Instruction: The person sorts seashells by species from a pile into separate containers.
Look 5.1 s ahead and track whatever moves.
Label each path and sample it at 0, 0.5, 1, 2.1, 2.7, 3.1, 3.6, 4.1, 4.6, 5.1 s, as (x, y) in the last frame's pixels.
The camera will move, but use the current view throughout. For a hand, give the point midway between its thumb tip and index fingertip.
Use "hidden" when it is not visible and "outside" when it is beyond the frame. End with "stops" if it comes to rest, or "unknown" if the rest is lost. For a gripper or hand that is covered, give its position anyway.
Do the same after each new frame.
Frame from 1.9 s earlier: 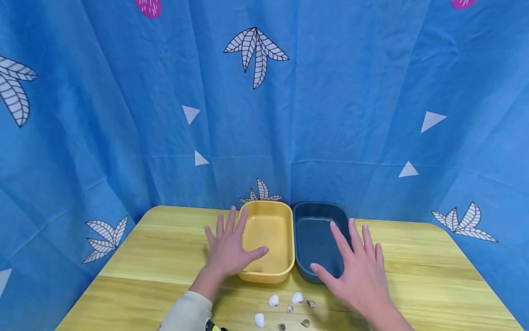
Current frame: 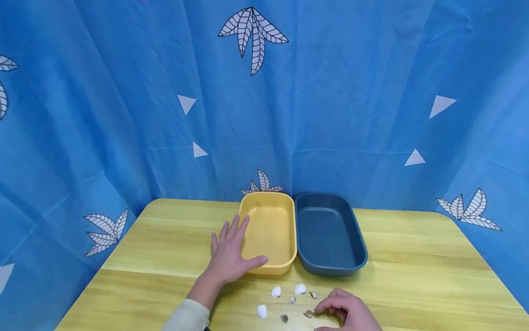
small brown-and-cream spiral shell: (308, 314) (308, 314) (308, 314) (309, 309) (309, 310) (309, 312) (321, 306) (327, 277) (336, 235) (333, 218)
right hand: (317, 316) (316, 321) (313, 312) (313, 309) (313, 309) (314, 311) (324, 306) (330, 279) (339, 238) (335, 220)

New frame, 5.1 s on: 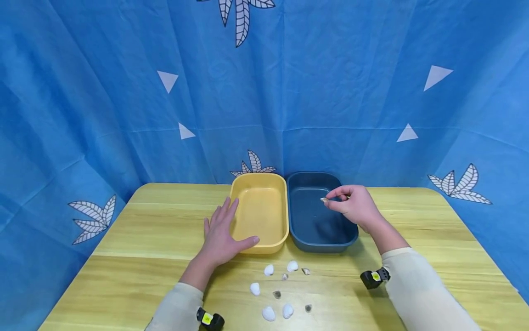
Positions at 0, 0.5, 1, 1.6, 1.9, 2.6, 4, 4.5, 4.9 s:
small brown-and-cream spiral shell: (324, 200) (321, 202) (320, 203) (312, 226) stops
right hand: (326, 201) (324, 203) (323, 202) (326, 205) (325, 222) (319, 263) (308, 271) (308, 272) (311, 275)

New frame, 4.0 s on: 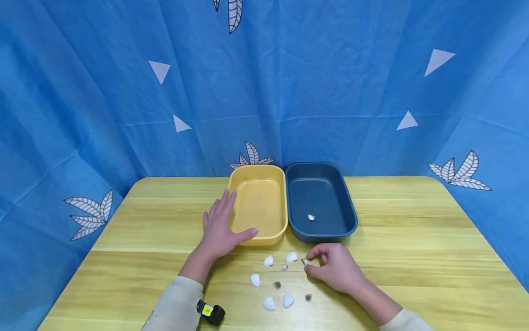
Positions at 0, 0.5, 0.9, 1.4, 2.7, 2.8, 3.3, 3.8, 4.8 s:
small brown-and-white spiral shell: (306, 262) (306, 264) (309, 265) (310, 256) (319, 189) (319, 188) (318, 187) (316, 209) (316, 209)
right hand: (307, 263) (308, 264) (310, 266) (312, 258) (321, 191) (321, 190) (321, 189) (320, 189) (313, 227)

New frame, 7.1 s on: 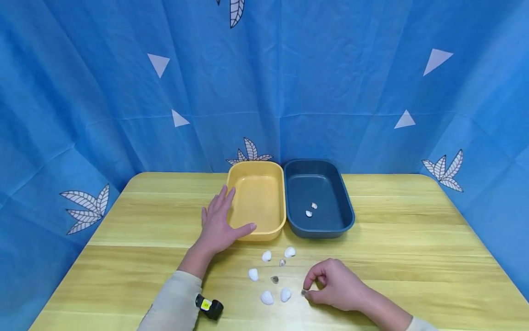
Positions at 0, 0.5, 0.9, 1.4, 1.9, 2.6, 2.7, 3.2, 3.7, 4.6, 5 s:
small dark brown spiral shell: (304, 292) (303, 293) (304, 292) (306, 291) (307, 292) (307, 292) (307, 293) (307, 271) (312, 215) (304, 180) (303, 182)
right hand: (306, 292) (305, 293) (306, 293) (307, 292) (308, 292) (308, 292) (308, 292) (311, 270) (317, 219) (308, 183) (306, 185)

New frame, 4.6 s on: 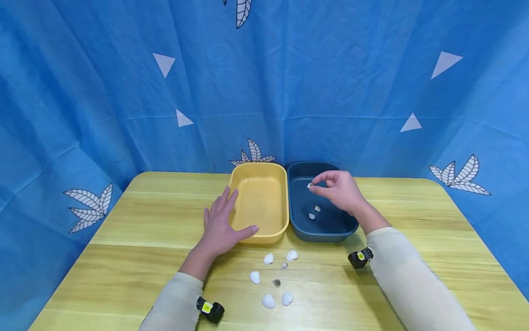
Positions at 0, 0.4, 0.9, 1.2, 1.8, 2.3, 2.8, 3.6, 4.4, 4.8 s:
small dark brown spiral shell: (310, 186) (309, 187) (299, 195) stops
right hand: (311, 186) (309, 188) (309, 189) (310, 189) (302, 207) (299, 245) (292, 259) (286, 266) stops

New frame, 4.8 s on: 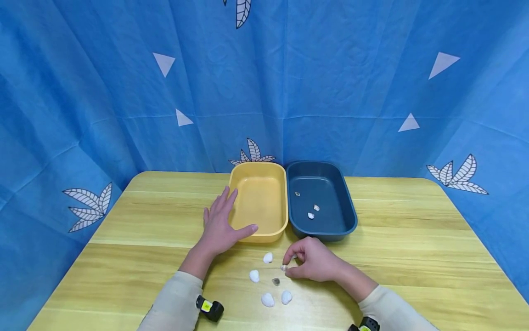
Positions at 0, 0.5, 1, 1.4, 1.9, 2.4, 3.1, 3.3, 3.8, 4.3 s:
small pale speckled spiral shell: (284, 268) (283, 268) (284, 269) (274, 267) (274, 267) (274, 269) (277, 269) (276, 269) stops
right hand: (287, 268) (286, 268) (287, 270) (283, 267) (277, 267) (276, 269) (280, 270) (278, 269) (278, 270) (275, 268)

